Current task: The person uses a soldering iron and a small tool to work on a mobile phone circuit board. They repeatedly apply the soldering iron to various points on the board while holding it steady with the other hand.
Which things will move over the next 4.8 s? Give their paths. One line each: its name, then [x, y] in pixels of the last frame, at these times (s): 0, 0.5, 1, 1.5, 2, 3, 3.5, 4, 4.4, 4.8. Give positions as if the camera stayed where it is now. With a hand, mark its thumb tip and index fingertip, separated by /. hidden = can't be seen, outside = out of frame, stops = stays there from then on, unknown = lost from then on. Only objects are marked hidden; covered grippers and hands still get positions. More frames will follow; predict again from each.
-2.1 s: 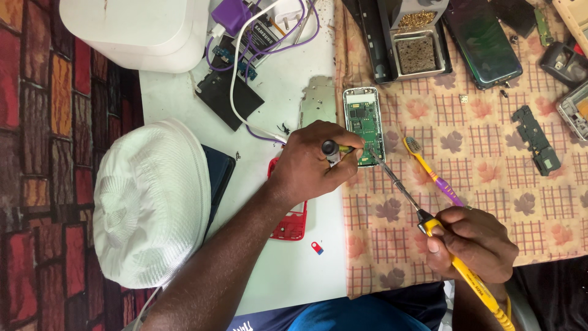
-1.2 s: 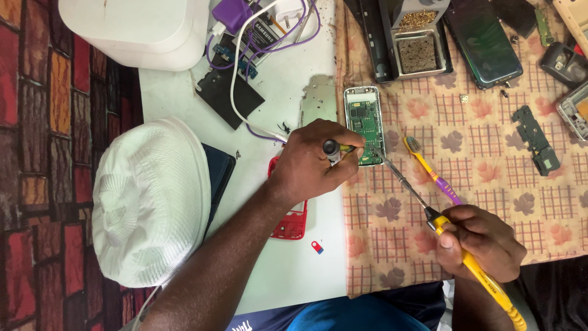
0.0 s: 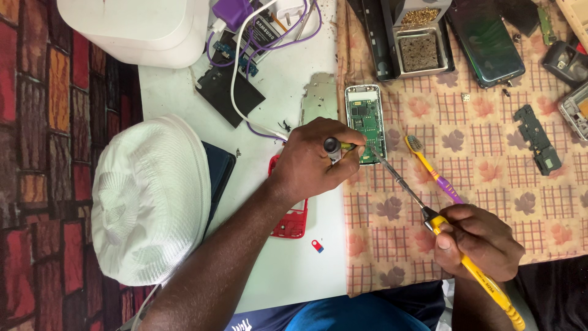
right hand: [436, 228]/[452, 237] [437, 229]/[458, 241] [439, 227]/[460, 241] [453, 229]/[474, 240] [444, 229]/[467, 241] [439, 229]/[464, 243] stops

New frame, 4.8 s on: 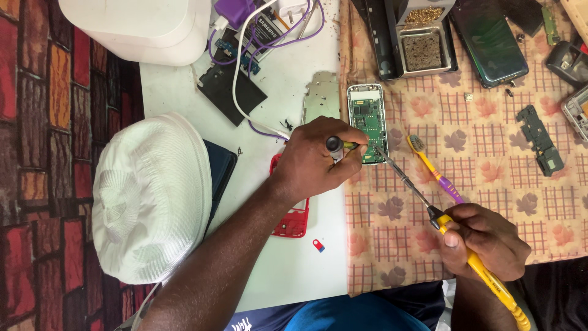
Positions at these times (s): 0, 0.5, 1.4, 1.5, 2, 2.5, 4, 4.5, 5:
small black and yellow screwdriver: [345, 144] [341, 142] stops
right hand: [441, 227]/[464, 241] [454, 229]/[471, 234] [440, 228]/[455, 233] [440, 228]/[455, 232] [439, 228]/[454, 231] [438, 228]/[451, 230] [433, 227]/[448, 230] [435, 225]/[448, 231] [437, 229]/[455, 233]

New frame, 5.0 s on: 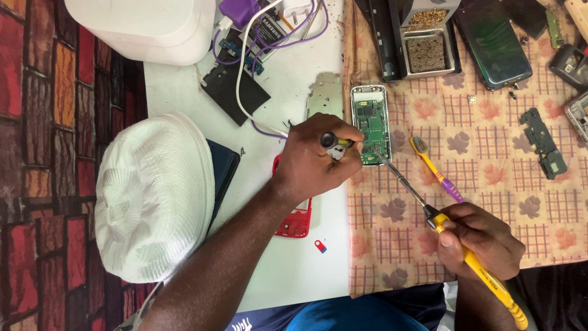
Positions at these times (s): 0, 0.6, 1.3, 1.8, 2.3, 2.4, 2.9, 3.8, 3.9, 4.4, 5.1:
yellow soldering iron: [441, 222] [438, 221] [439, 220] [438, 220] [438, 220] [438, 220] [455, 227] [464, 234] [462, 232] stops
small black and yellow screwdriver: [340, 142] [344, 144] [344, 143] [344, 143] [344, 144] [344, 144] [339, 145] [350, 150] stops
left hand: [352, 150]/[356, 139] [353, 151]/[358, 140] [353, 152]/[358, 141] [353, 151]/[358, 140] [354, 152]/[359, 141] [353, 152]/[358, 141] [350, 152]/[355, 144] [360, 160]/[363, 150] stops
right hand: [440, 231]/[458, 236] [438, 230]/[453, 233] [441, 229]/[454, 233] [440, 227]/[450, 228] [437, 228]/[449, 228] [438, 229]/[449, 229] [460, 232]/[472, 236] [488, 237]/[491, 244] [488, 236]/[490, 243] [481, 232]/[482, 242] [480, 234]/[480, 238]

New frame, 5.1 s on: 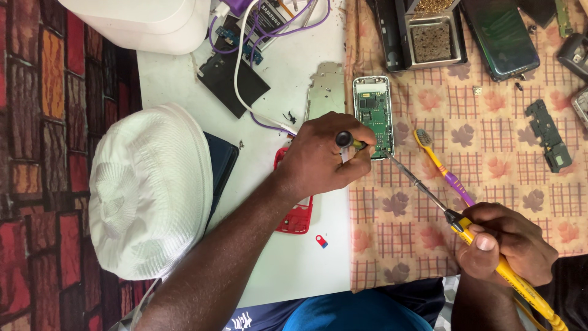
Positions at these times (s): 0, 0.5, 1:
right hand: [486, 231]/[485, 234] [488, 217]/[494, 239] [482, 212]/[498, 239]

